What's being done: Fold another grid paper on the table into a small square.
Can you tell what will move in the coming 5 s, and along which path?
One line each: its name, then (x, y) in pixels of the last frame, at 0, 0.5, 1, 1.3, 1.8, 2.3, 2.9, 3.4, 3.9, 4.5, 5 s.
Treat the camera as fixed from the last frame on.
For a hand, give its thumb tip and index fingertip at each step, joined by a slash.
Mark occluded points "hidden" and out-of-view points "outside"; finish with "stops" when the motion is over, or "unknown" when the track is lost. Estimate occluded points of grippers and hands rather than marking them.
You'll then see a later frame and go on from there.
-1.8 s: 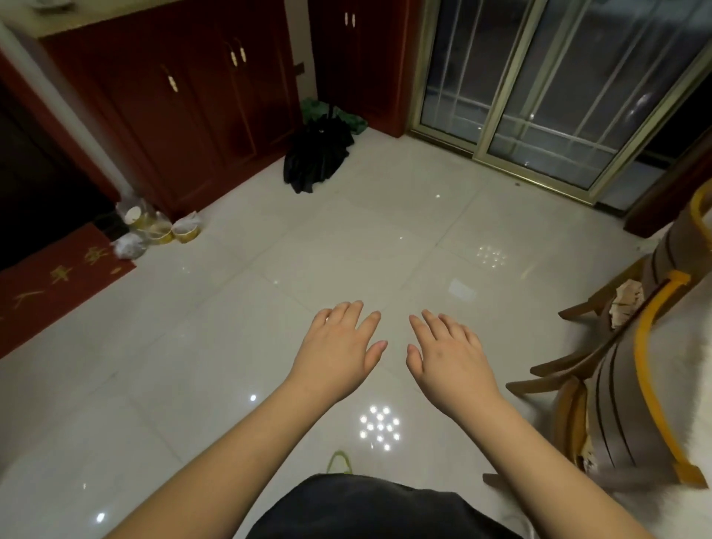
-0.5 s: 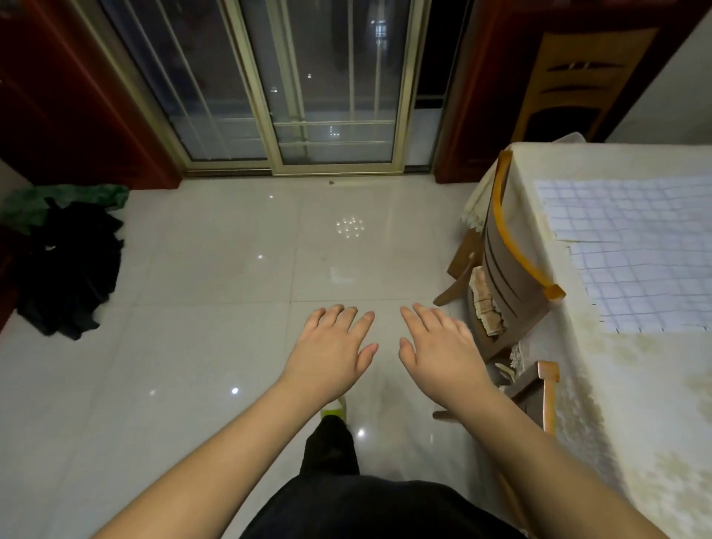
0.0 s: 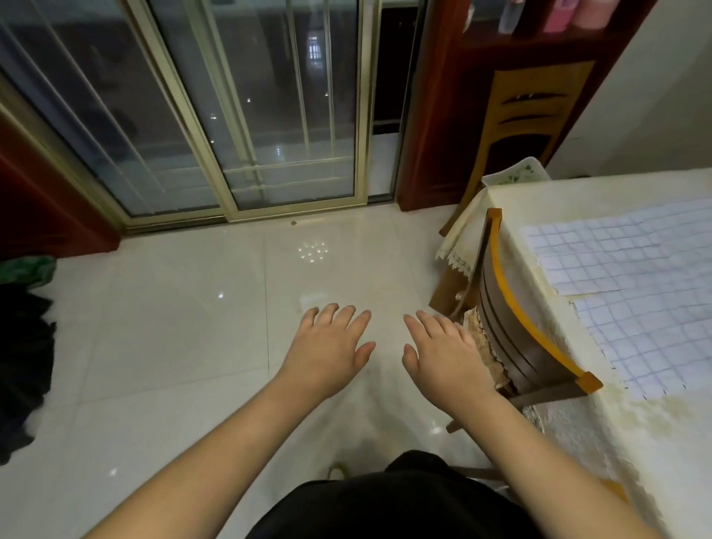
white grid paper with black lines: (595, 256) (595, 256) (595, 256) (595, 256) (595, 256) (595, 256) (602, 253) (615, 287) (616, 317) (608, 296) (593, 267)
left hand: (373, 338)/(368, 306) (434, 239)/(430, 226) (495, 192)/(495, 192) (510, 176)/(516, 177) (539, 194)/(554, 193) (536, 207)/(546, 206) (560, 209)/(563, 220) (562, 242)/(560, 244) (562, 279)/(601, 275) (557, 269)/(584, 258) (556, 238)/(577, 234)
right hand: (408, 348)/(409, 321) (454, 231)/(457, 223) (510, 207)/(515, 209) (527, 190)/(536, 201) (542, 209)/(555, 210) (523, 244)/(541, 232) (560, 249)/(592, 232) (620, 311)/(665, 322) (626, 365)/(649, 396) (602, 308)/(635, 334) (563, 254)/(588, 280)

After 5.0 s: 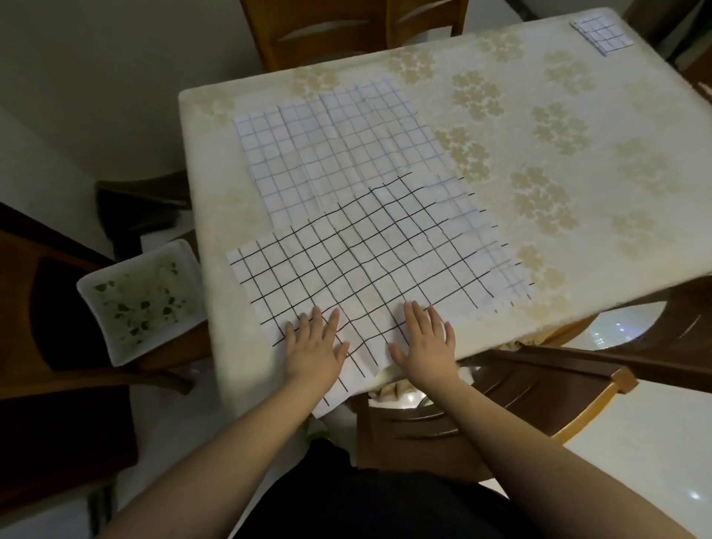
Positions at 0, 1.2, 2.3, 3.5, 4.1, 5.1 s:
white grid paper with black lines: (356, 278) (349, 292) (354, 282) (376, 281) (336, 316) (336, 311)
left hand: (347, 337)/(333, 304) (321, 217)/(312, 211) (286, 166)/(290, 153) (270, 200)/(276, 198) (277, 232)/(272, 231) (262, 271)/(258, 267)
right hand: (392, 342)/(408, 306) (392, 354)/(407, 364) (460, 314)/(475, 310) (505, 303)/(497, 303) (419, 284)/(423, 269) (332, 341)/(346, 312)

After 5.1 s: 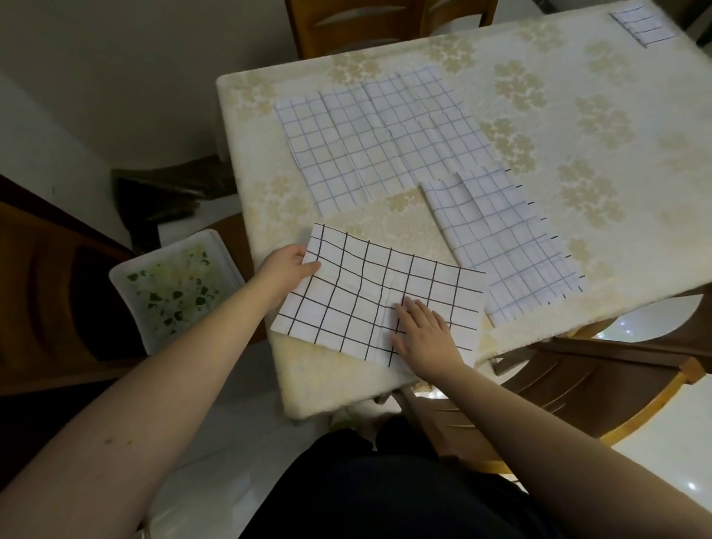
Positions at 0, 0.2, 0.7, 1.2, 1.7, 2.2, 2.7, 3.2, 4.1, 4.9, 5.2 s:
white grid paper with black lines: (380, 302) (382, 303) (382, 306) (421, 312) (445, 314) (432, 321) (431, 322) (413, 316) (378, 309) (371, 308) (373, 291)
left hand: (320, 262)/(312, 257) (318, 267)/(309, 263) (309, 285)/(308, 280) (404, 292)/(403, 290) (465, 310)/(460, 312) (386, 300)/(373, 299) (390, 302)/(384, 302) (376, 290)/(370, 280) (329, 317)/(324, 311) (330, 302)/(334, 300) (327, 291)/(331, 280)
right hand: (393, 332)/(398, 303) (393, 334)/(400, 303) (406, 324)/(406, 298) (437, 316)/(430, 296) (500, 306)/(489, 300) (493, 322)/(486, 314) (486, 335)/(482, 329) (462, 315)/(460, 329) (429, 334)/(425, 342) (410, 343)/(416, 346) (411, 334)/(416, 330)

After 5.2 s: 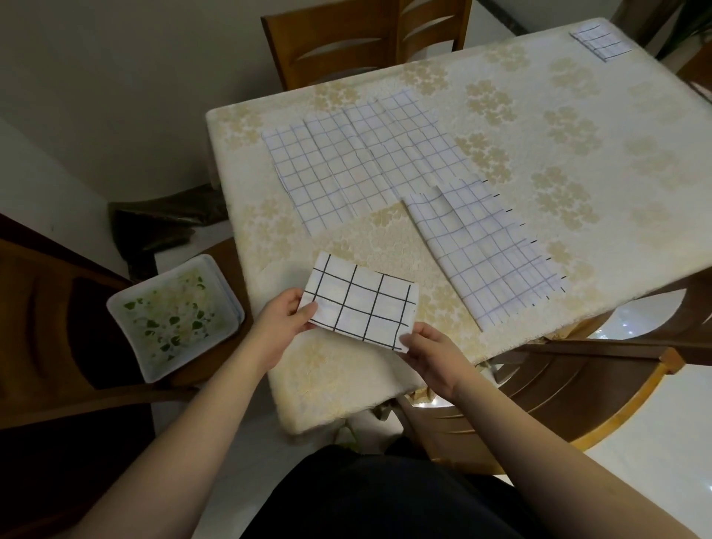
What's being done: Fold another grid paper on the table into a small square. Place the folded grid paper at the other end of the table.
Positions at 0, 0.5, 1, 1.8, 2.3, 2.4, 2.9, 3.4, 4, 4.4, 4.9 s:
white grid paper with black lines: (359, 302) (357, 340) (443, 391) outside outside outside outside outside outside outside outside
left hand: (316, 306)/(319, 295) (319, 328)/(322, 304) (394, 362)/(402, 346) outside outside outside outside outside outside outside outside
right hand: (399, 342)/(404, 338) (394, 358)/(387, 336) (495, 409)/(500, 395) outside outside outside outside outside outside outside outside

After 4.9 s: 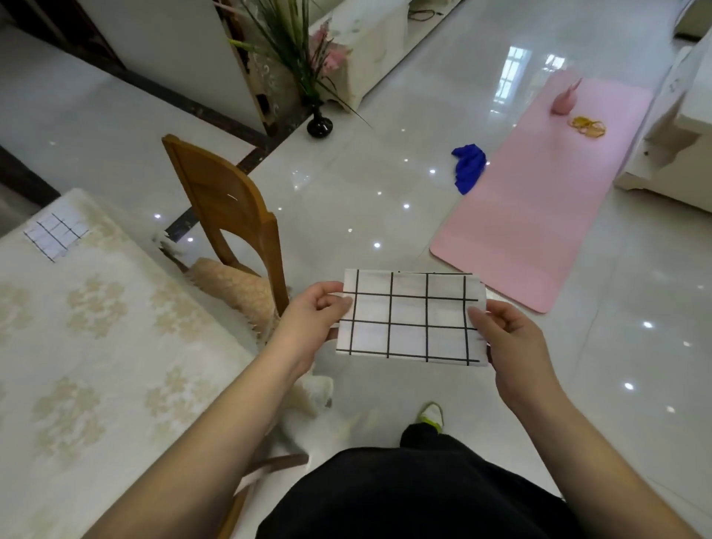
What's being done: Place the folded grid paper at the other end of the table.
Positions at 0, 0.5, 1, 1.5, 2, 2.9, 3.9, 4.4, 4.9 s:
white grid paper with black lines: (411, 316) (398, 216) (333, 143) (303, 92) (291, 43) (173, 58) (68, 87) (32, 153) (49, 209)
left hand: (351, 299)/(347, 285) (343, 217)/(340, 207) (288, 143)/(291, 145) (266, 101)/(266, 102) (260, 58)/(255, 56) (149, 76)/(143, 80) (55, 105)/(52, 113) (24, 175)/(21, 179) (55, 228)/(53, 235)
right hand: (468, 305)/(472, 300) (444, 193)/(445, 192) (373, 124)/(369, 123) (332, 70)/(328, 70) (311, 21)/(309, 22) (184, 36)/(180, 36) (69, 69)/(65, 72) (26, 138)/(22, 144) (32, 201)/(34, 204)

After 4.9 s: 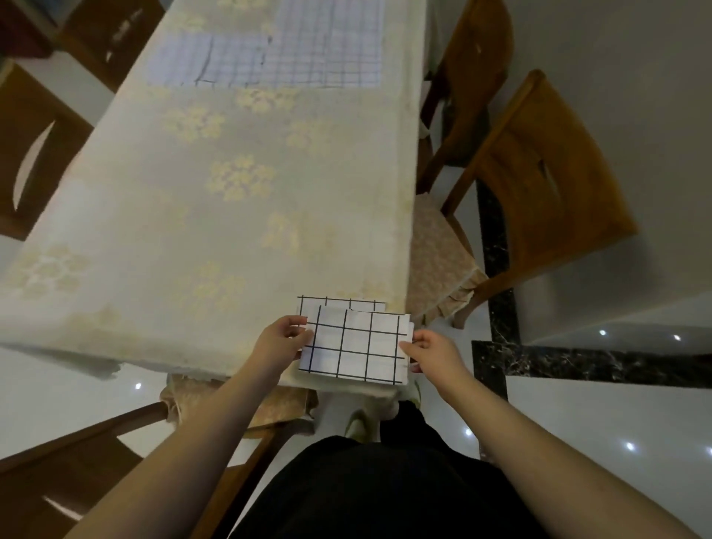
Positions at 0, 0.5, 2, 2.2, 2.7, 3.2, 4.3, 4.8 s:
white grid paper with black lines: (356, 346) (339, 329) (338, 331) (338, 331) (338, 331) (338, 331) hidden hidden
left hand: (311, 330)/(307, 321) (295, 317)/(291, 313) (314, 318)/(304, 275) (298, 321)/(289, 280) (307, 438)/(289, 385) outside outside outside
right hand: (401, 342)/(403, 340) (382, 326)/(387, 327) (360, 350)/(363, 309) (340, 345)/(343, 306) (348, 424)/(342, 377) outside outside outside

